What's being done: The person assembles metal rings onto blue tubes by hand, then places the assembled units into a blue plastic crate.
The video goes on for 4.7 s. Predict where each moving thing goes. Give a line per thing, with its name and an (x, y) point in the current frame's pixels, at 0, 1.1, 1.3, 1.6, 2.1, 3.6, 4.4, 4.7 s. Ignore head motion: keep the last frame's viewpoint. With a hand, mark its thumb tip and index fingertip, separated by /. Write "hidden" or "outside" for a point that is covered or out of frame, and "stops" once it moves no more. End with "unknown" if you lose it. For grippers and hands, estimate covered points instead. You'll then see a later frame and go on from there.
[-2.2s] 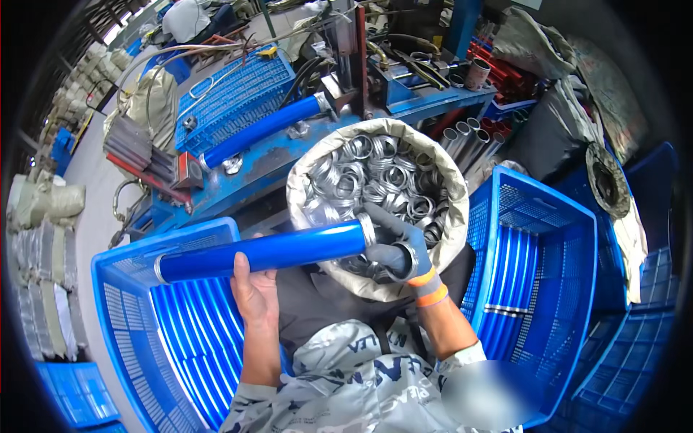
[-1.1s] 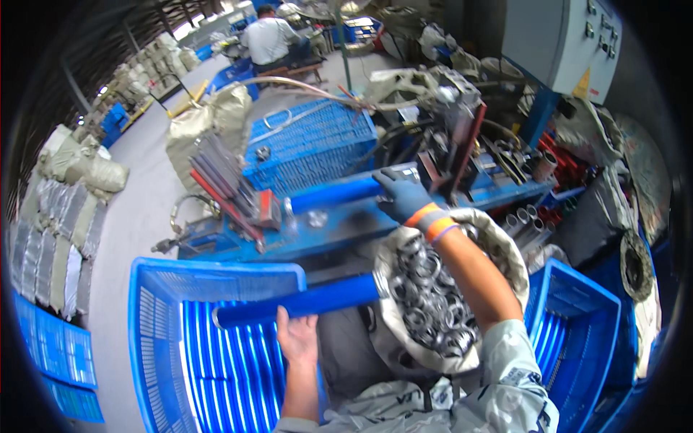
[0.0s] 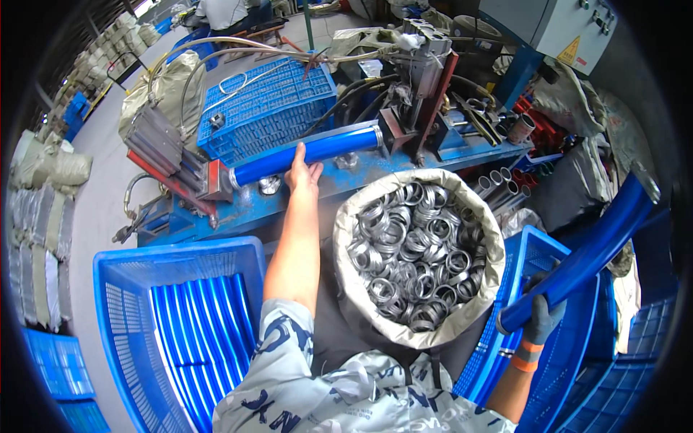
blue metal tube: (585, 258) (471, 299) (481, 304) (467, 300) hidden hidden hidden hidden
blue metal tube: hidden hidden hidden hidden hidden (214, 391) (233, 385) (260, 306)
blue metal tube: hidden hidden hidden hidden hidden (226, 390) (250, 383) (249, 289)
left hand: (302, 144)/(305, 154) (240, 310)/(244, 313) (261, 312)/(259, 311) (256, 320)/(253, 318) (261, 361)/(251, 358) (229, 401)/(210, 393) (246, 394)/(219, 383) (265, 342)/(223, 293)
right hand: (537, 300)/(553, 271) (467, 321)/(484, 306) (489, 315)/(500, 309) (450, 347)/(447, 348) (516, 322)/(512, 319) (413, 293)/(411, 267) (401, 298)/(397, 285) (392, 314)/(394, 298)

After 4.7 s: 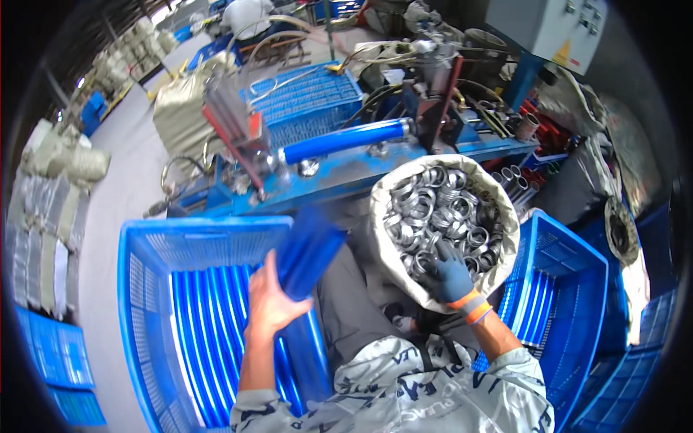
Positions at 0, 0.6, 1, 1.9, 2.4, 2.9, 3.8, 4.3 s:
blue metal tube: (344, 139) (344, 139) (344, 139) (344, 139) (344, 139) (344, 139) (349, 143) (552, 92)
blue metal tube: (306, 265) (427, 239) (431, 231) (398, 270) (355, 274) (374, 275) (299, 234) (344, 135)
blue metal tube: (295, 251) (420, 217) (422, 227) stops
silver metal ring: hidden (467, 262) (500, 259) (476, 252) (236, 234) (262, 281) (217, 264) (265, 153)
silver metal ring: hidden hidden hidden hidden (423, 265) (457, 263) (374, 199) (416, 124)
left hand: (307, 302)/(271, 252) (431, 251)/(453, 212) (417, 254)/(430, 218) (385, 287)/(404, 252) (315, 265)/(326, 252) (332, 280)/(334, 265) (270, 250)/(281, 237) (335, 131)/(337, 136)
right hand: (425, 279)/(427, 265) (456, 273)/(461, 252) (502, 264)/(476, 246) (460, 278)/(461, 239) (426, 278)/(424, 268) (457, 275)/(451, 252) (376, 137)/(370, 115) (517, 152)/(529, 132)

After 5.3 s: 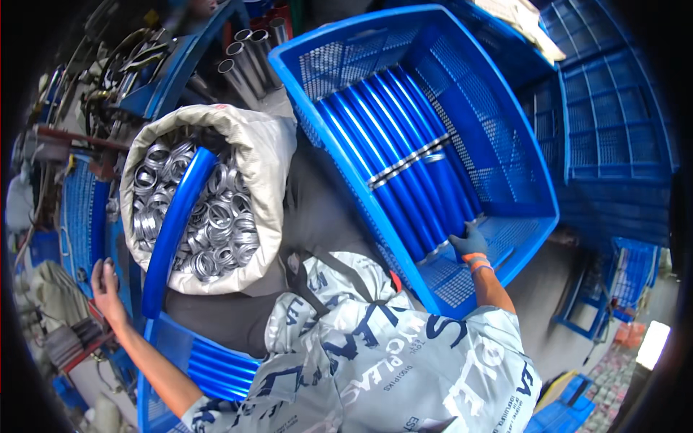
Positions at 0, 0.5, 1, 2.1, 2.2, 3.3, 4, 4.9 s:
blue metal tube: (449, 200) (402, 227) hidden hidden hidden hidden hidden hidden
blue metal tube: (173, 227) (181, 218) (153, 235) (167, 334) (161, 334) (163, 341) (148, 351) (135, 368)
silver metal ring: hidden hidden hidden (215, 219) (213, 235) (181, 259) (128, 426) (148, 431)
silver metal ring: hidden hidden hidden (235, 219) (239, 231) (225, 250) (187, 242) (142, 285)
left hand: (108, 269)/(104, 262) (194, 247)/(167, 226) (169, 249)/(140, 226) (181, 349)/(151, 329) (179, 350)/(148, 330) (183, 348)/(155, 319) (147, 378)/(139, 353) (154, 382)/(146, 362)
right hand: (453, 231)/(463, 220) (420, 260)/(426, 251) (388, 157)/(391, 144) (208, 229)/(199, 229) (209, 252)/(199, 242) (203, 267)/(175, 226) (195, 240)/(187, 241) (146, 293)/(137, 271)

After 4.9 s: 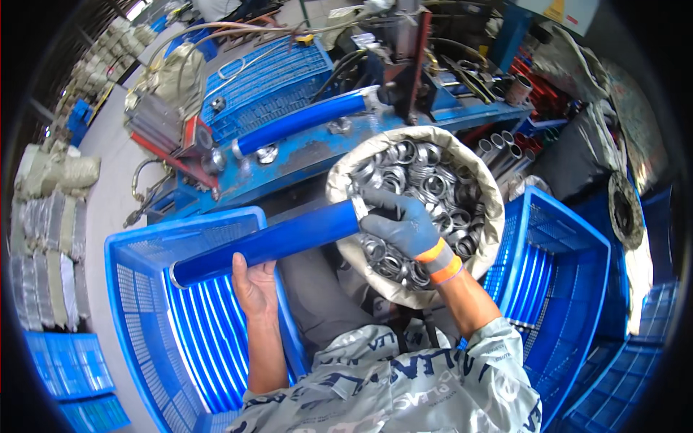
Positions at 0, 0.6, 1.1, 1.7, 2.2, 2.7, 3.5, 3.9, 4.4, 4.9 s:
blue metal tube: (301, 119) (301, 119) (289, 124) (575, 107) (522, 310) (488, 361) hidden hidden hidden hidden
blue metal tube: (269, 242) (236, 237) (231, 213) (285, 118) (299, 118) stops
blue metal tube: hidden hidden hidden hidden hidden hidden hidden hidden (267, 361) (284, 361)
silver metal ring: (174, 275) (159, 272) (174, 264) (212, 149) (230, 147) hidden hidden (236, 148) stops
silver metal ring: (360, 213) (338, 201) (288, 168) (359, 94) (370, 99) hidden hidden hidden hidden hidden
left hand: (236, 256)/(243, 234) (224, 253)/(231, 234) (207, 237)/(223, 222) (285, 114)/(283, 119) (293, 114)/(297, 120) (275, 133)/(275, 134) (224, 316)/(218, 316) (287, 366)/(270, 367) (271, 353)/(265, 364) (293, 361)/(283, 355)
right hand: (362, 224)/(361, 199) (335, 210)/(333, 184) (328, 121)/(323, 92) (542, 181)/(552, 149) (543, 346)/(557, 342) (468, 376)/(479, 375) (511, 313)/(511, 306) (443, 251)/(444, 220) (411, 259)/(404, 244) (421, 248)/(415, 234)

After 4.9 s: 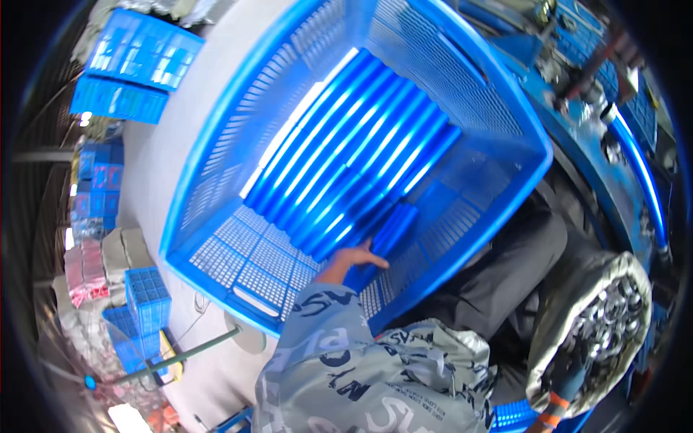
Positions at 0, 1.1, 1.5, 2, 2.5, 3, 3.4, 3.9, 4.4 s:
blue metal tube: (644, 179) (644, 179) (644, 179) (644, 179) (644, 179) (644, 179) (644, 179) (644, 179) (635, 153)
blue metal tube: (374, 251) (595, 341) (622, 374) (592, 369) (601, 352) (596, 343) (595, 349) (617, 323) (601, 200)
blue metal tube: (386, 254) (607, 312) (598, 308) stops
silver metal ring: (610, 113) (610, 113) (610, 113) (610, 113) (610, 113) (610, 113) (610, 113) (610, 113) (602, 99)
silver metal ring: hidden hidden (593, 427) (593, 420) (615, 386) (632, 288) (623, 299) (609, 236) (546, 106)
silver metal ring: hidden hidden (574, 426) (568, 420) (575, 395) (594, 395) (589, 386) (617, 370) (630, 263)
left hand: (385, 266)/(375, 241) (593, 349)/(613, 359) (609, 366)/(640, 361) (574, 365)/(608, 362) (582, 353)/(619, 336) (605, 323)/(612, 299) (597, 332)/(603, 297) (607, 276)/(610, 257) (581, 177)/(584, 175)
right hand: (570, 356)/(580, 343) (570, 384)/(580, 378) (587, 428)/(601, 393) (576, 413)/(602, 388) (586, 387)/(595, 371) (588, 412)/(595, 384) (575, 400)/(603, 376) (597, 393)/(629, 363) (650, 200)/(667, 186)

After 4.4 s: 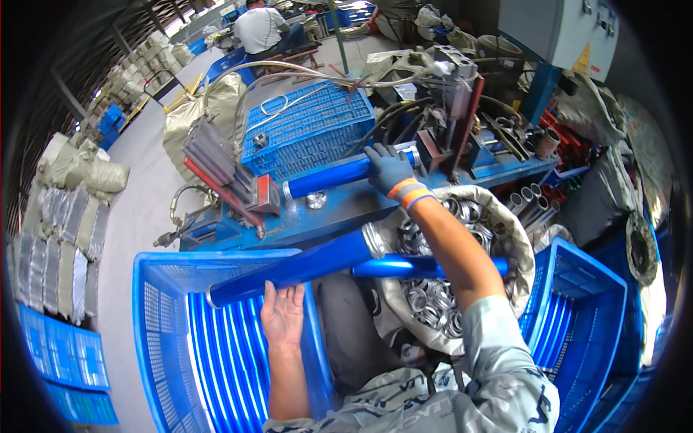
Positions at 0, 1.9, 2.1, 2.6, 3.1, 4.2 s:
blue metal tube: (341, 172) (499, 404) (506, 404) (514, 404) hidden hidden
blue metal tube: (292, 270) (357, 163) stops
blue metal tube: (428, 266) (428, 266) (439, 254) (445, 254) (368, 267) (375, 297)
silver metal ring: (211, 297) hidden hidden hidden (299, 190) (299, 190)
silver metal ring: (372, 241) hidden hidden hidden hidden (428, 158)
left hand: (265, 283)/(279, 271) (425, 240)/(424, 216) (455, 282)/(463, 250) (462, 283)/(479, 255) (393, 303)/(384, 261) (385, 325)/(388, 284)
right hand: (372, 176)/(369, 150) (485, 422)/(493, 423) (490, 420)/(502, 420) (513, 408)/(519, 407) (467, 323)/(466, 299) (492, 283)/(486, 275)

